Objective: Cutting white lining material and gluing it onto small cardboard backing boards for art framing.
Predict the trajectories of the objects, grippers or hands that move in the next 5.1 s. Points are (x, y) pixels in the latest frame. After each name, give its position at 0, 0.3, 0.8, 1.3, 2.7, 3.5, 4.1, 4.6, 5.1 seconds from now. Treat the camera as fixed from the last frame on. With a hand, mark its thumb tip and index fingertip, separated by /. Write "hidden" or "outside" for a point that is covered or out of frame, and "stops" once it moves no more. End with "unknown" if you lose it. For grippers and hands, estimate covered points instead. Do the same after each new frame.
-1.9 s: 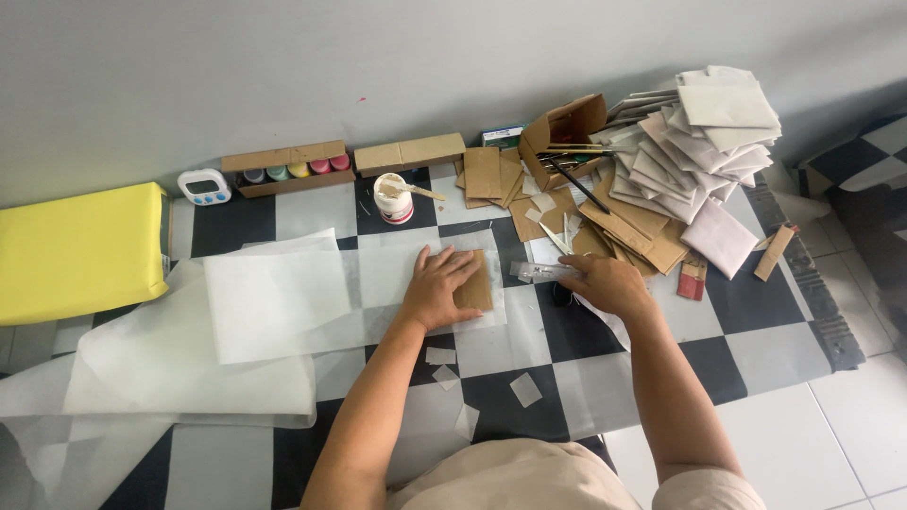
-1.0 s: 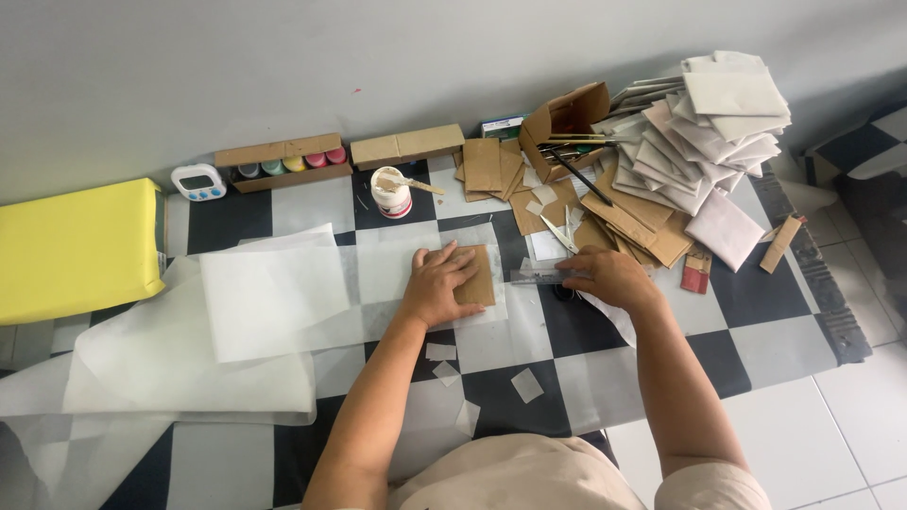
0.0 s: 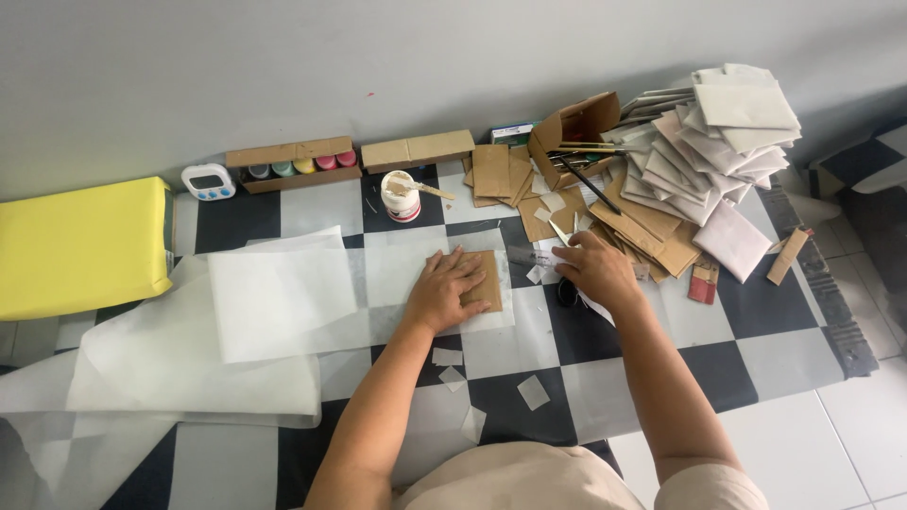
clear plastic ruler: (556, 259) (553, 275) (549, 276) (542, 275) (534, 275) (526, 263) (514, 250) (510, 232) (542, 252)
left hand: (488, 304)/(487, 275) (489, 305)/(486, 275) (490, 307)/(485, 275) (492, 307)/(485, 268) (493, 306)/(490, 261) (494, 315)/(496, 293) stops
right hand: (557, 271)/(554, 254) (552, 284)/(552, 269) (550, 286)/(550, 269) (547, 280)/(542, 267) (535, 279)/(531, 268) (530, 267)/(528, 254) (518, 256)/(517, 244) (506, 236)/(510, 224) (542, 261)/(537, 242)

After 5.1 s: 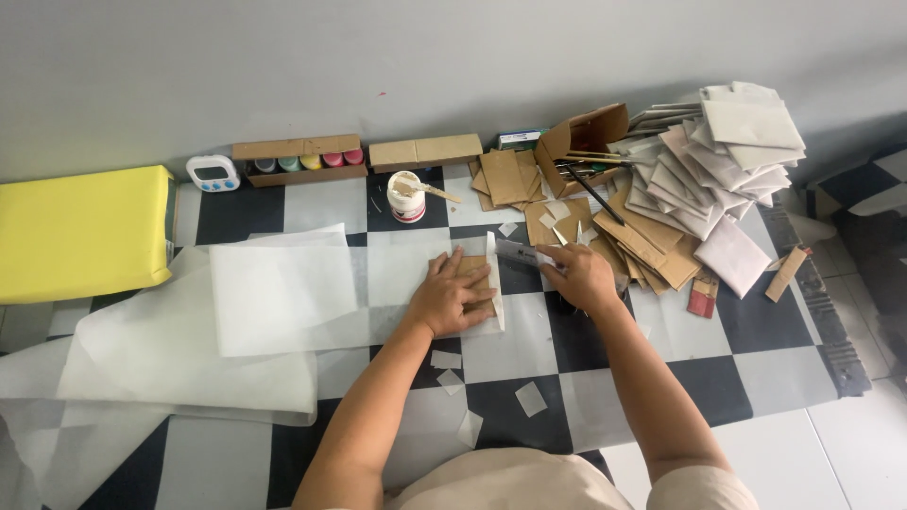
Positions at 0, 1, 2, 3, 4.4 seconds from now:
clear plastic ruler: (544, 259) (535, 305) (554, 330) (533, 294) (517, 251)
left hand: (489, 315)/(494, 295) (491, 316)/(495, 281) (490, 302)/(493, 281) (504, 318)/(476, 249) (499, 319)/(494, 267)
right hand: (544, 268)/(539, 248) (529, 308)/(529, 297) (548, 337)/(546, 322) (531, 294)/(529, 291) (510, 248)/(515, 250)

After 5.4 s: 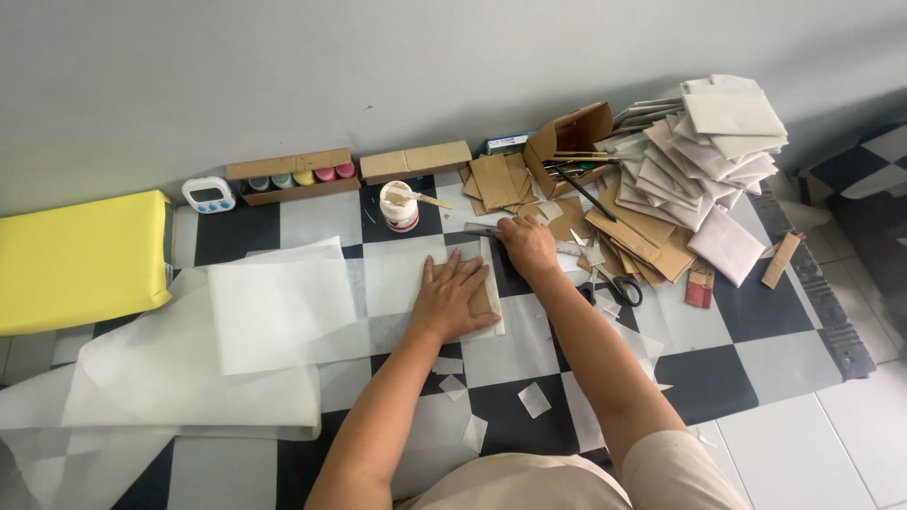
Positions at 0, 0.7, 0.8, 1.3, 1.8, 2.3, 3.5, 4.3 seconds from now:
clear plastic ruler: (513, 237) (510, 252) (510, 253) (510, 251) (504, 249) (499, 238) (516, 319) (534, 326)
right hand: (501, 234)/(504, 230) (496, 250)/(495, 250) (498, 252)/(496, 250) (494, 252)/(494, 248) (491, 251)/(493, 248) (496, 239)/(494, 233) (510, 312)/(510, 317) (515, 341)/(513, 340)

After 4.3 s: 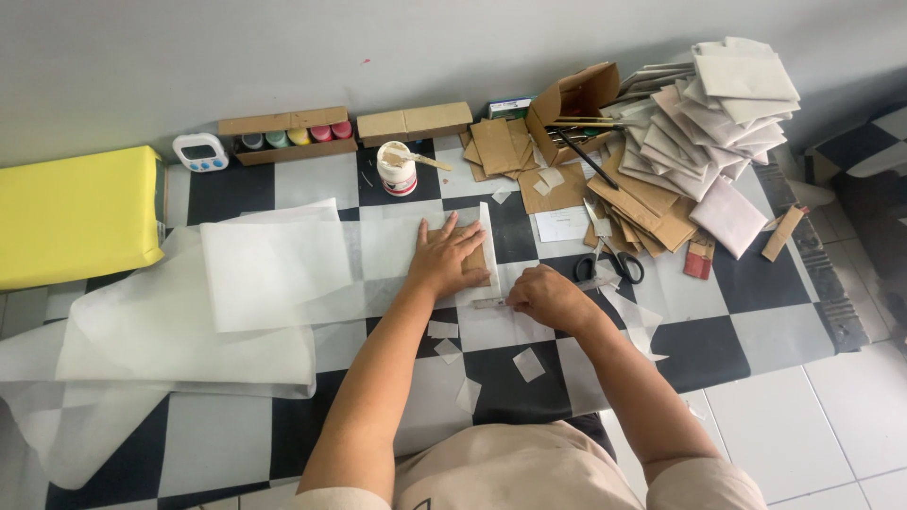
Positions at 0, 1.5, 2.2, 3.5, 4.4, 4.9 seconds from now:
clear plastic ruler: (533, 293) (583, 219) stops
square brown cardboard backing board: (465, 256) (453, 252) (467, 242) (462, 221) stops
long translucent white lining sheet: (349, 266) (355, 264) (427, 339) (464, 339) (448, 348) (461, 336)
left hand: (485, 275)/(485, 234) (431, 259)/(429, 245) (438, 343)/(438, 340) (420, 272)/(411, 290) (473, 343)/(463, 323) (461, 254)/(461, 237)
right hand: (513, 308)/(512, 307) (485, 251)/(494, 223) (475, 212)/(457, 205) (455, 256)/(454, 225) (482, 245)/(476, 227) (489, 249)/(478, 229)

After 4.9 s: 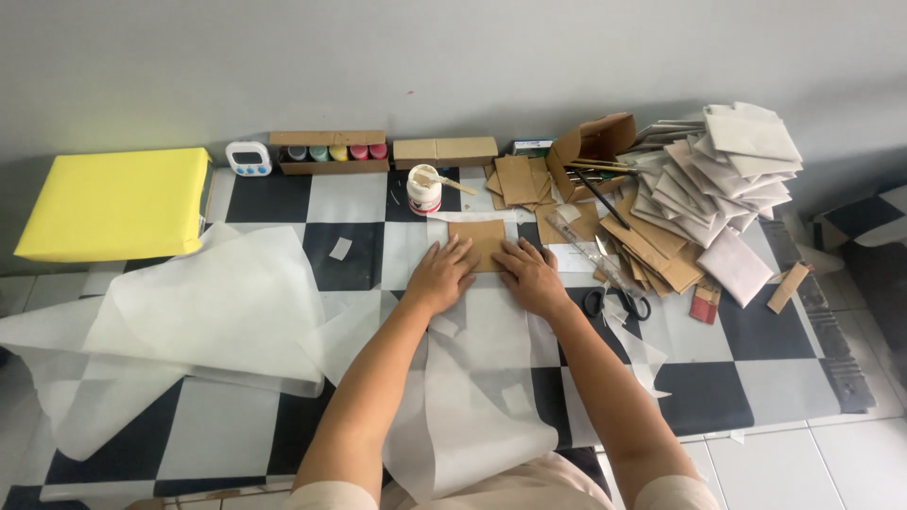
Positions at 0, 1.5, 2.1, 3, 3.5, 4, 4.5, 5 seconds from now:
black-handled scissors: (611, 278) (622, 289) (612, 306) (593, 291) (580, 287) stops
left hand: (477, 276)/(477, 261) (488, 293)/(481, 252) (467, 261)/(477, 248) (471, 261)/(477, 249) (484, 295)/(477, 250) (483, 305)/(477, 248) stops
right hand: (503, 276)/(494, 256) (607, 319)/(632, 293) (631, 334)/(627, 307) (602, 313)/(589, 290) (591, 304)/(585, 298) stops

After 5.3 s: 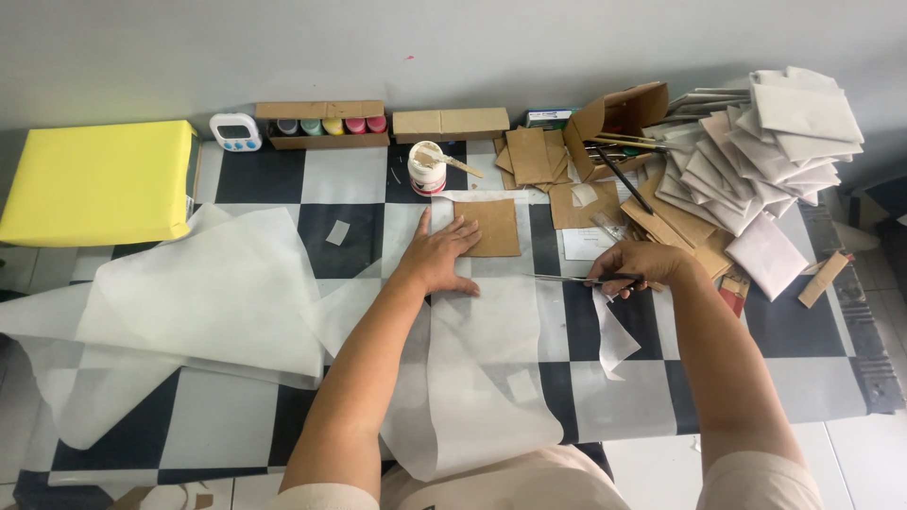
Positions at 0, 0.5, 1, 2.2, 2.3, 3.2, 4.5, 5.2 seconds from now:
black-handled scissors: (585, 279) (576, 278) (577, 277) (563, 276) (563, 276) (548, 277) (533, 276) (526, 276)
right hand: (604, 295)/(592, 284) (591, 295)/(581, 284) (593, 297)/(581, 280) (579, 297)/(570, 281) (579, 299)/(569, 283) (563, 299)/(556, 282) (548, 298)/(545, 278) (541, 300)/(537, 279)

